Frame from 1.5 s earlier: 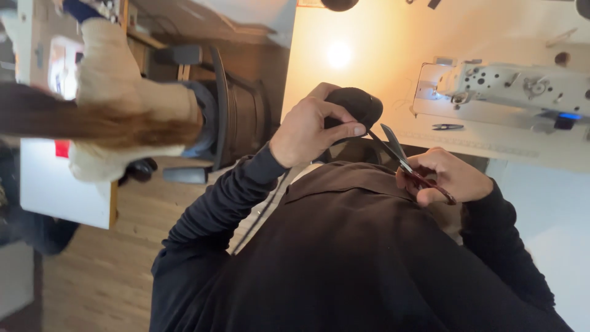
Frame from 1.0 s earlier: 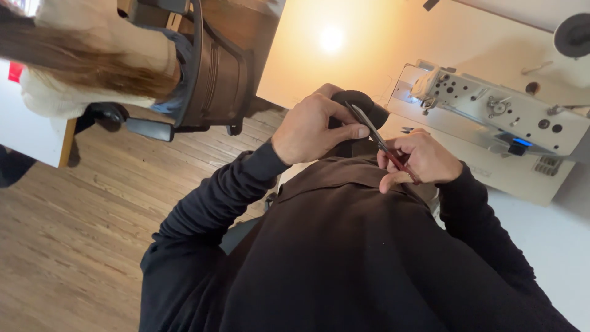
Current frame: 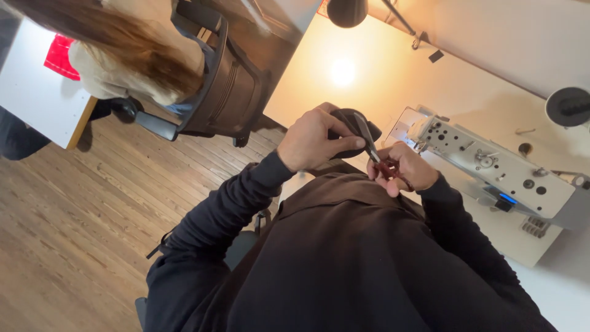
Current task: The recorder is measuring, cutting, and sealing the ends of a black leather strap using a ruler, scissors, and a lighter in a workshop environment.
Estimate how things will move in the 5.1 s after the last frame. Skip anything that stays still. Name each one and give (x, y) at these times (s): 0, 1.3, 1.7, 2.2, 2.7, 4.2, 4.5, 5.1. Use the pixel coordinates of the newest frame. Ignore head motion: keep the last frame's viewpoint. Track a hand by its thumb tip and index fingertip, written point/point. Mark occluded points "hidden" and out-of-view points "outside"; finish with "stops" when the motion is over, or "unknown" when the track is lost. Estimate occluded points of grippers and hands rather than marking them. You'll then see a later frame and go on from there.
red-handled scissors: (372, 149) (370, 150) (369, 144) (381, 127) (361, 112) hidden hidden hidden
roll of black strap: (350, 131) (337, 125) (333, 120) (276, 107) (254, 147) outside outside outside
long black strap: (160, 245) (172, 236) (178, 226) (186, 215) (179, 212) outside outside outside
left hand: (361, 147)/(353, 141) (355, 141)/(345, 138) (355, 135)/(346, 132) (288, 114)/(287, 112) (270, 151)/(271, 148) outside outside outside
right hand: (394, 193)/(375, 178) (392, 185)/(372, 172) (385, 180)/(373, 166) (364, 146)/(377, 138) (356, 127)/(370, 118) outside outside outside

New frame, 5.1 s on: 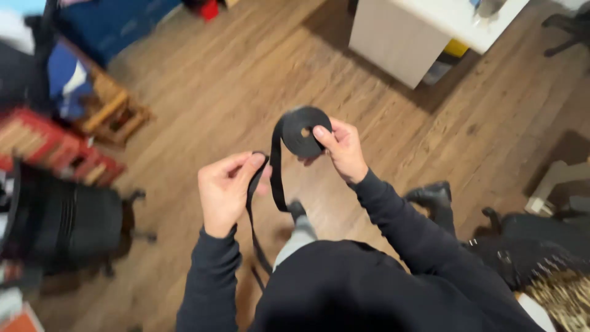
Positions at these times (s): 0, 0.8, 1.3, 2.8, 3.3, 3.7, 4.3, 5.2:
roll of black strap: (306, 132) outside outside outside stops
long black strap: (252, 203) outside outside outside outside outside stops
left hand: (262, 162)/(264, 158) outside outside outside outside outside outside outside
right hand: (320, 131)/(308, 129) outside outside outside outside outside outside outside

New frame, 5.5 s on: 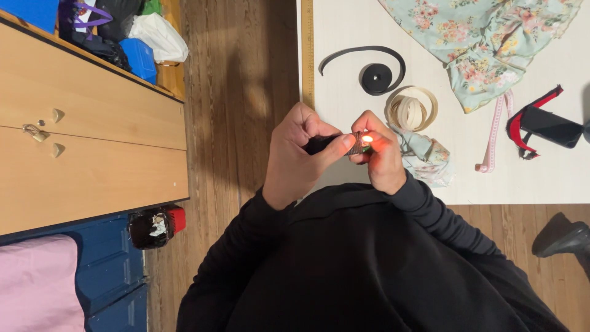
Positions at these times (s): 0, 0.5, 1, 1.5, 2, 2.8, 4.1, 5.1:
long black strap: (329, 144) (329, 142) (328, 144) (328, 141) (330, 140) (328, 137) (426, 73) (206, 152)
green lighter: (367, 148) (368, 151) (366, 141) (391, 111) (392, 105) (392, 106) hidden (309, 186)
left hand: (347, 137)/(314, 135) (347, 136)/(312, 135) (345, 138)/(311, 136) (341, 134)/(313, 133) (343, 132)/(315, 132) (342, 130)/(313, 132) (256, 191)/(246, 189) (105, 159)/(94, 157)
right hand: (369, 130)/(359, 141) (370, 133)/(360, 144) (374, 124)/(360, 133) (404, 104)/(389, 99) (410, 98)/(396, 90) (410, 101)/(393, 97) outside (293, 200)/(290, 195)

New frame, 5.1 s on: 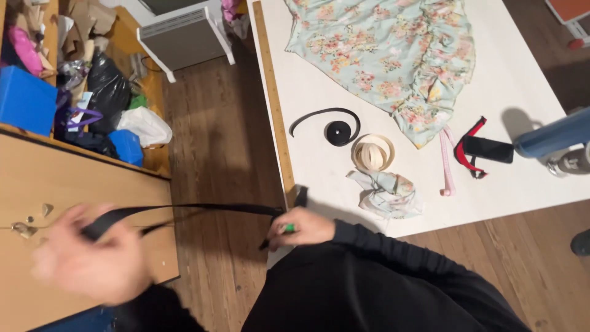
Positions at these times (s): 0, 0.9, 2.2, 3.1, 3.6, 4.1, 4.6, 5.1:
long black strap: (194, 207) (212, 219) (314, 253) (305, 197) (290, 233) (298, 223) (290, 205) (336, 237)
green lighter: (289, 228) (362, 181) hidden (519, 201) (304, 203) (328, 219) (332, 252) (387, 218)
left hand: (104, 220)/(94, 219) (163, 213)/(154, 209) (190, 196)/(183, 203) (166, 188)/(162, 203) (318, 290)/(312, 282) (271, 331)/(309, 315) (284, 218)/(309, 223) (322, 240)/(323, 241)
right hand: (277, 243)/(273, 240) (349, 193)/(345, 185) (526, 294)/(545, 296) (495, 203)/(499, 209) (295, 201)/(296, 202) (298, 214)/(320, 218) (309, 244)/(326, 252) (375, 221)/(365, 213)

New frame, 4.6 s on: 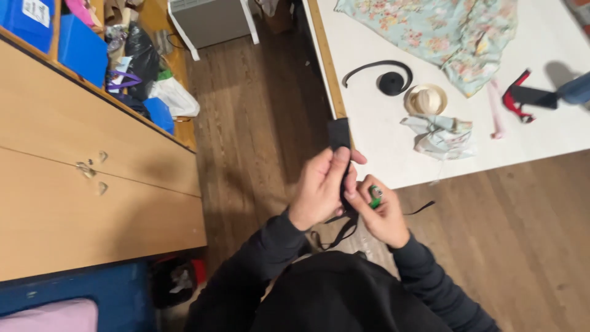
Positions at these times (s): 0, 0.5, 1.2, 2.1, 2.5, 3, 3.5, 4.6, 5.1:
long black strap: (340, 148) (396, 160) (400, 161) (391, 166) (388, 163) (386, 163) (385, 171) (387, 178) (383, 177)
green lighter: (375, 197) (439, 157) (427, 177) (415, 173) (415, 179) (415, 180) (442, 172) (416, 194) (412, 187)
left hand: (343, 149)/(363, 158) (385, 160)/(381, 167) (410, 161)/(402, 164) (403, 169)/(400, 174) (398, 164)/(395, 169) (396, 164)/(390, 169) (390, 172)/(388, 176) (397, 177)/(391, 183) (389, 176)/(384, 183)
right hand: (353, 191)/(369, 198) (424, 157)/(411, 155) (433, 162)/(403, 172) (425, 159)/(396, 167) (421, 167)/(398, 182) (421, 163)/(392, 175) (470, 164)/(426, 171) (428, 182)/(403, 188) (420, 187)/(402, 184)

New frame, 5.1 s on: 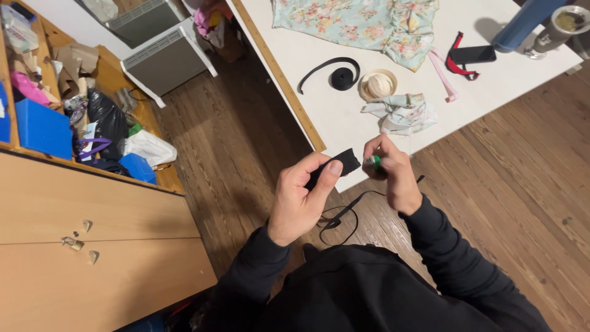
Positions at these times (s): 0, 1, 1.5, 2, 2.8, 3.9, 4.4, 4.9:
long black strap: (336, 167) (381, 244) outside outside outside hidden outside hidden
green lighter: (373, 164) (399, 148) (399, 148) hidden hidden hidden hidden hidden
left hand: (339, 166)/(341, 172) (400, 230)/(398, 227) (358, 278)/(356, 265) (397, 273)/(401, 260) outside unknown
right hand: (385, 159)/(369, 161) (374, 262)/(373, 263) outside outside outside outside unknown

